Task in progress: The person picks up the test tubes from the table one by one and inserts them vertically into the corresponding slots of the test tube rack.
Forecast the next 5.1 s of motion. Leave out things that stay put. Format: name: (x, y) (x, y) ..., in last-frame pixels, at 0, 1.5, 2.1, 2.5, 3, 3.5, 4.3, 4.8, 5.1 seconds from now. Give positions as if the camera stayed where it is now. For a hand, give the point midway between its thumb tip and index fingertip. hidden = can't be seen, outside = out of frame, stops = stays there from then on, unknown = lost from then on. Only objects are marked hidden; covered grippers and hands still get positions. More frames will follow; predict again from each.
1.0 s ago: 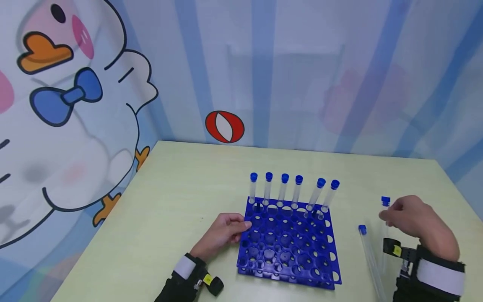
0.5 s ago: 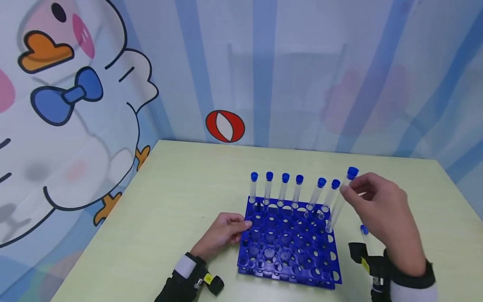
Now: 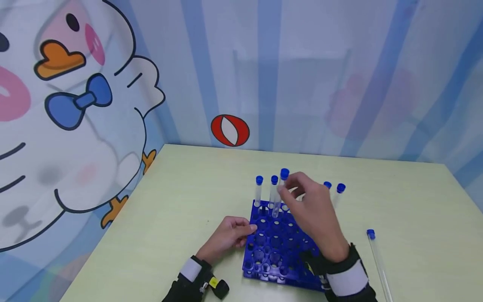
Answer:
clear test tube with blue cap: (279, 195) (256, 208) stops
clear test tube with blue cap: (380, 268) (380, 268) (380, 268) (380, 268) (384, 265) (390, 231) (294, 205) (283, 202) (274, 206)
right hand: (278, 185) (254, 200) (331, 216) (368, 229) (366, 237) (375, 207) (289, 189) (279, 187) (273, 188)

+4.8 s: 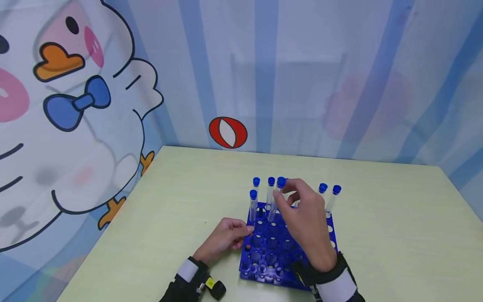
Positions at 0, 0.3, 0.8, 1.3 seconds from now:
clear test tube with blue cap: (275, 201) (268, 205) (269, 206) (268, 209)
right hand: (275, 188) (269, 189) (267, 191) (265, 197)

